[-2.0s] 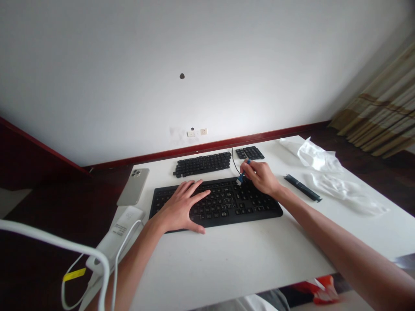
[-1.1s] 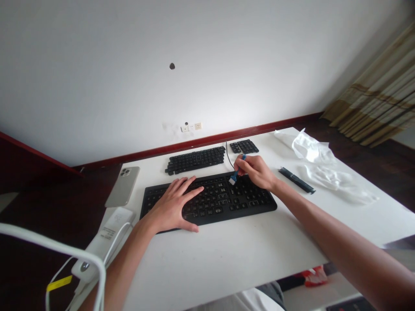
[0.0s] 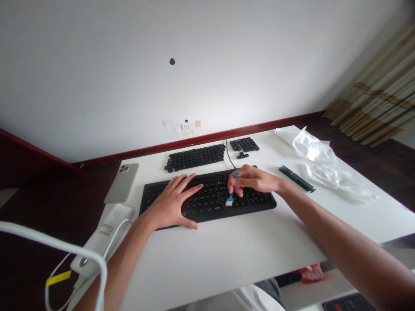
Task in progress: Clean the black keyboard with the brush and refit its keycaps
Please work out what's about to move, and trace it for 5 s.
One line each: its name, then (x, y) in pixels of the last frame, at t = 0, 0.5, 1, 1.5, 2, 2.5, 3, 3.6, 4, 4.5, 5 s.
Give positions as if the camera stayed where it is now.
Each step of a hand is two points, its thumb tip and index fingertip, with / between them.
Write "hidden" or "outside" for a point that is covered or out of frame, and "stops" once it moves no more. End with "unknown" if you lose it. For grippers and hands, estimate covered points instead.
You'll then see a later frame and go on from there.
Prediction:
small blue cleaning brush: (232, 193) (235, 193) (235, 195) (238, 196) (228, 202) (221, 213) (224, 220) (222, 204) (236, 203) (229, 197) (221, 193)
right hand: (230, 183)/(230, 195) (231, 179)/(239, 196) (229, 180)/(239, 197) (229, 182)/(244, 198) (229, 182)/(236, 204) (224, 200)/(224, 218) (223, 201)/(223, 222) (226, 188)/(229, 209) (229, 182)/(240, 205) (228, 178)/(234, 199) (227, 181)/(227, 198)

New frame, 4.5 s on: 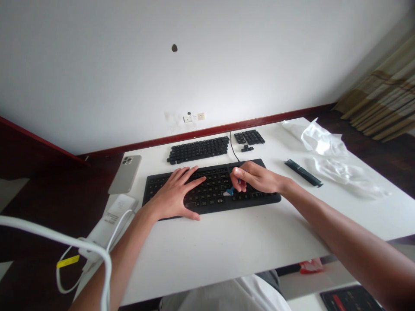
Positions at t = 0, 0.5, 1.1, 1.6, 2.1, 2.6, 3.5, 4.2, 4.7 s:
small blue cleaning brush: (233, 189) (225, 186) (222, 181) (227, 179) (231, 147) (236, 148) (236, 155) (234, 160) (233, 163)
right hand: (233, 171)/(238, 192) (231, 173)/(231, 191) (232, 171)/(230, 190) (233, 166)/(235, 185) (239, 151)/(231, 157) (241, 149)/(233, 150) (235, 157)/(236, 156) (233, 164)/(239, 163) (233, 170)/(238, 170)

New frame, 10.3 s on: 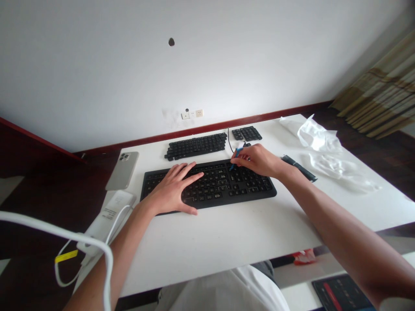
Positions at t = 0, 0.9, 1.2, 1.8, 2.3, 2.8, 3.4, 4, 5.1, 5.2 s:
right hand: (231, 161)/(233, 164) (230, 163)/(234, 167) (230, 165)/(235, 170) (233, 163)/(233, 168) (231, 165)/(235, 173) (229, 163)/(232, 168) stops

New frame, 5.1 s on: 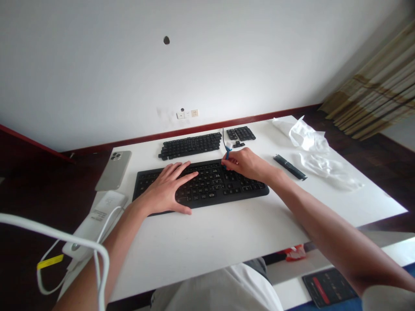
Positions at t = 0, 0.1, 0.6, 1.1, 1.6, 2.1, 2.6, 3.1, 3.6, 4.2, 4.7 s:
small blue cleaning brush: (228, 155) (230, 155) (230, 156) (230, 158) (230, 156) (232, 155) (228, 155) (235, 148) (239, 165) (240, 145) (232, 157)
right hand: (223, 162)/(225, 166) (223, 163)/(225, 168) (224, 164)/(225, 167) (224, 165)/(228, 168) (223, 162)/(237, 172) (224, 159)/(234, 171) (230, 155)/(228, 154) (234, 149)/(232, 149) (240, 167)/(236, 167) (240, 145)/(235, 147) (228, 154)/(230, 163)

